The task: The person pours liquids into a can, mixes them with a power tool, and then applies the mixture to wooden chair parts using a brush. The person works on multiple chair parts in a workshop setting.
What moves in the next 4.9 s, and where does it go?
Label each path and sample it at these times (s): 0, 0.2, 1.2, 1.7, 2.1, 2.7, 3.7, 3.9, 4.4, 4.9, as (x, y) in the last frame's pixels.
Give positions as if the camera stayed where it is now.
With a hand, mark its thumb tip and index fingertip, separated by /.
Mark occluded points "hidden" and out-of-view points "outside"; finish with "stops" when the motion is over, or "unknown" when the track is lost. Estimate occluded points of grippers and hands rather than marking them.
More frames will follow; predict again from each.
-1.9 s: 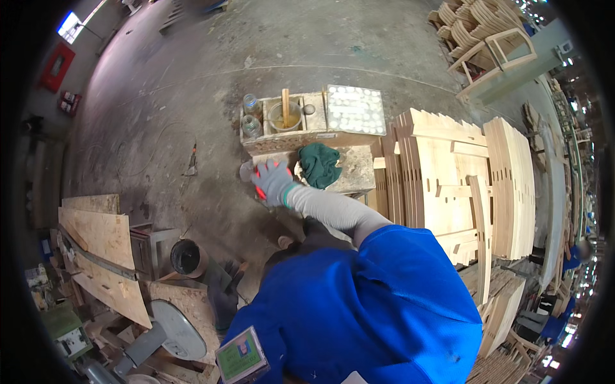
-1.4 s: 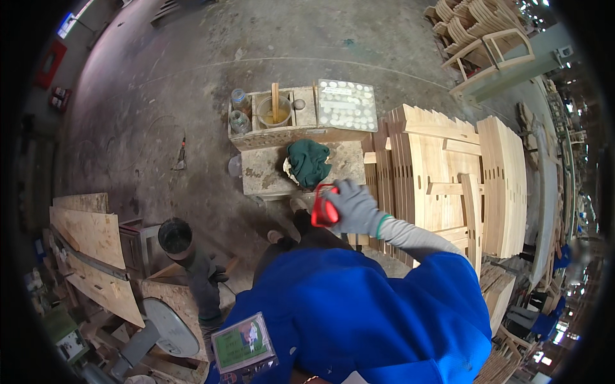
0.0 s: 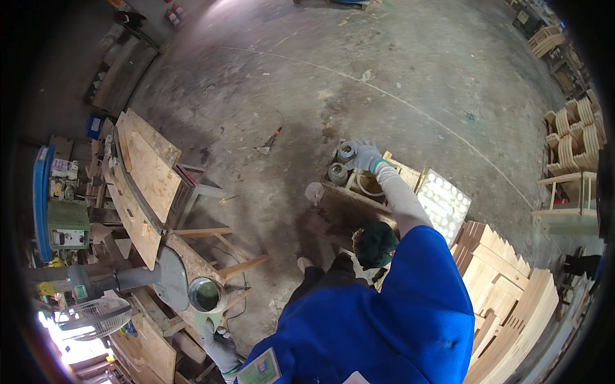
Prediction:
mixing can with green handle: (206, 295) (206, 283) (172, 264) (205, 253) (213, 255) (254, 242) (200, 262) (182, 257) stops
blue-ringed bottle of yellow liquid: (347, 153) (347, 152) (330, 151) (146, 325) outside hidden hidden (79, 324) (102, 267) (80, 328)
left hand: (206, 323)/(207, 317) (205, 314)/(206, 307) (166, 279)/(158, 262) (176, 256)/(180, 235) (195, 261)/(191, 239) (216, 247)/(220, 236) (175, 253)/(181, 236) (167, 256)/(173, 242) (174, 265)/(177, 252) (170, 270)/(171, 254)
right hand: (346, 168)/(345, 142) (346, 170)/(343, 142) (372, 118)/(379, 56) (261, 203)/(153, 221) (260, 291)/(168, 287) outside (119, 307)/(96, 311) (97, 270)/(86, 288) (109, 213)/(97, 252) (106, 273)/(99, 298)

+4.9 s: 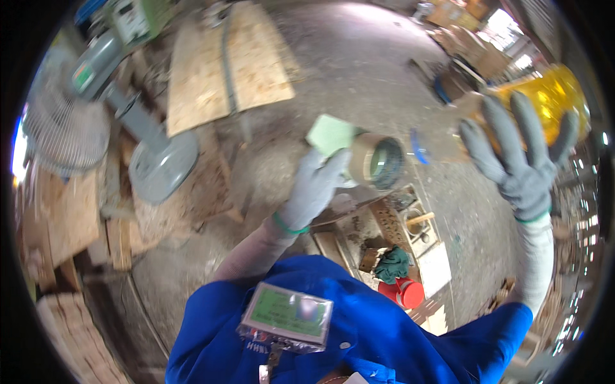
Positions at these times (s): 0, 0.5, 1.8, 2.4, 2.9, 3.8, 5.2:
mixing can with green handle: (377, 161) (388, 158) (390, 153) (393, 153) (398, 152) (399, 162) (384, 171)
blue-ringed bottle of yellow liquid: (502, 119) (534, 118) (529, 110) (531, 108) (539, 111) (525, 120) (518, 126)
left hand: (343, 154)/(353, 145) (358, 143)/(367, 135) (360, 139)/(370, 129) (360, 133)/(367, 140) (364, 130)/(371, 127) (368, 138)/(378, 140) (351, 150)/(360, 147)
right hand: (482, 132)/(461, 120) (500, 136)/(479, 123) (497, 132)/(480, 114) (502, 132)/(477, 111) (513, 129)/(490, 111) (501, 141)/(479, 122) (502, 126)/(489, 125)

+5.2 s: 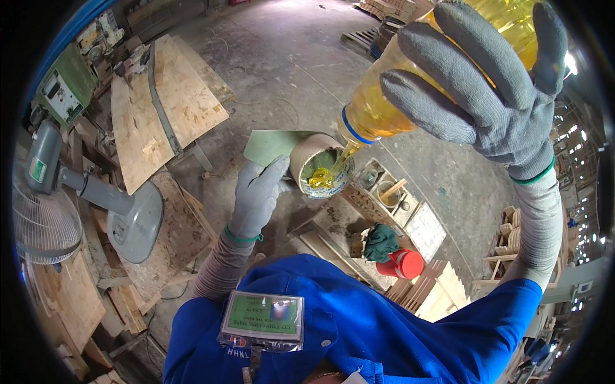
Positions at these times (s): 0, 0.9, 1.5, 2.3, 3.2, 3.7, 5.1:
mixing can with green handle: (321, 166) (322, 167) (322, 169) (326, 176) (331, 161) (345, 173) (264, 182)
blue-ringed bottle of yellow liquid: (437, 73) (443, 73) (444, 79) (449, 102) (400, 177) (402, 198) (368, 175)
left hand: (281, 158)/(289, 151) (283, 159)/(291, 152) (285, 159)/(294, 152) (285, 165)/(295, 159) (308, 167)/(296, 132) (318, 175)/(315, 144) (245, 196)/(241, 183)
right hand: (420, 79)/(394, 88) (432, 86)/(404, 83) (432, 95)/(404, 87) (441, 114)/(410, 101) (406, 193)/(400, 149) (418, 222)/(386, 180) (365, 191)/(369, 187)

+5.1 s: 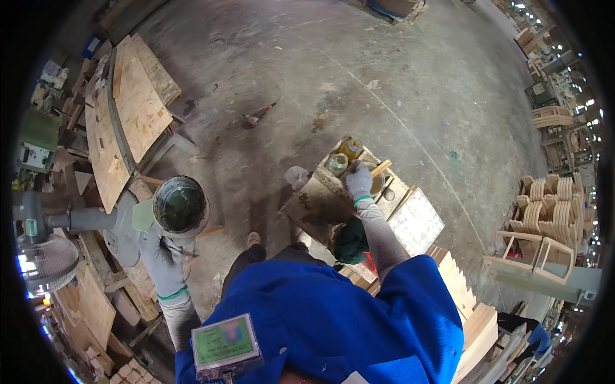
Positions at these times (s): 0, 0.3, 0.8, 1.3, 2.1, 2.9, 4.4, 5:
mixing can with green handle: (180, 206) (177, 208) (211, 192) (211, 219) (193, 233) (198, 236) (205, 239) (201, 242)
clear green-ringed bottle: (336, 164) (337, 159) (420, 153) (219, 289) (139, 329) (124, 351) (144, 371) (161, 332)
left hand: (161, 229)/(157, 215) (155, 233)/(151, 218) (171, 202)/(180, 188) (171, 217)/(174, 175) (155, 222)/(159, 184) (157, 226)/(160, 184) (166, 230)/(169, 193) (163, 231)/(167, 204)
right hand: (342, 171)/(348, 164) (327, 161)/(347, 154) (449, 138)/(455, 107) (368, 209)/(324, 196) (322, 223)/(239, 242) (294, 241)/(195, 273) unknown

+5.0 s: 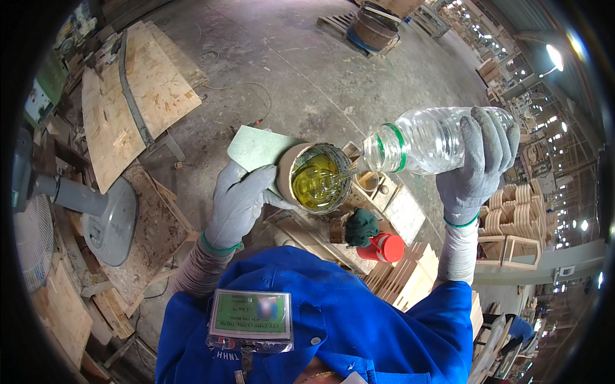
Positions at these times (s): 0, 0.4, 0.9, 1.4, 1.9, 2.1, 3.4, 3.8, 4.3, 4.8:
mixing can with green handle: (314, 178) (316, 179) (316, 178) (316, 178) (304, 158) (303, 155) (218, 203) (246, 212) (249, 253) (224, 224)
clear green-ringed bottle: (437, 141) (426, 147) (416, 150) (387, 155) (397, 157) (397, 162) (356, 166) (351, 161) (351, 163) hidden
left hand: (268, 168)/(275, 145) (269, 172)/(275, 143) (267, 167)/(277, 146) (268, 165)/(272, 130) (256, 139)/(271, 120) (259, 135)/(274, 118) (218, 221)/(175, 205) (225, 238)/(218, 230) (234, 277)/(234, 267) (222, 246)/(224, 242)
right hand: (449, 136)/(465, 117) (440, 145)/(452, 123) (426, 152)/(438, 127) (394, 173)/(412, 135) (408, 167)/(421, 137) (408, 169)/(422, 143) (354, 174)/(356, 162) (346, 169)/(354, 158) (314, 225)/(320, 213) (261, 223)/(263, 216)

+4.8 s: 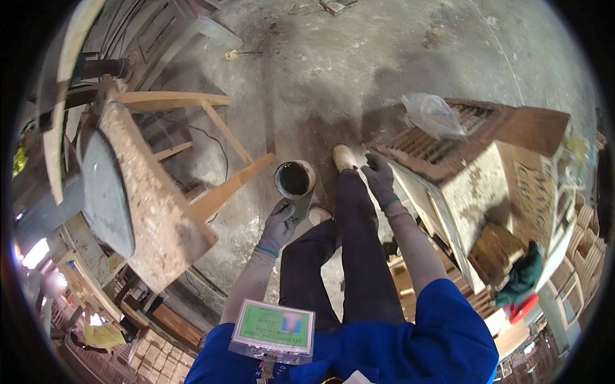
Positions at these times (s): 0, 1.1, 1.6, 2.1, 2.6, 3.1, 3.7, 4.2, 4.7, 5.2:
mixing can with green handle: (294, 180) (293, 110) stops
metal mixing rod: (249, 53) (240, 55) (233, 55) (235, 74) (228, 73) (244, 147) (255, 140) (265, 134) stops
small wooden block with holes: (232, 56) (232, 56) (232, 56) (232, 56) (235, 79) (252, 155) (258, 154) stops
power drill with hose: (335, 6) (335, 6) (335, 6) (335, 6) (335, 6) (335, 6) (335, 6) (336, 3) (335, 19) (336, 115)
left hand: (288, 207)/(293, 199) (304, 131)/(293, 129) (306, 134)/(295, 131) (305, 133)/(296, 130) (306, 133)/(296, 130) (309, 136)/(302, 132) (301, 130)/(296, 127) (303, 138)/(291, 133) (302, 137)/(292, 134) (297, 134)/(286, 130)
right hand: (362, 167)/(367, 154) (251, 59)/(253, 50) (243, 54)/(242, 52) (249, 75)/(245, 71) (235, 78)/(234, 70) (255, 150)/(248, 150) (262, 140)/(258, 140) (330, 6)/outside (328, 21)/(332, 15) (337, 99)/(329, 94)

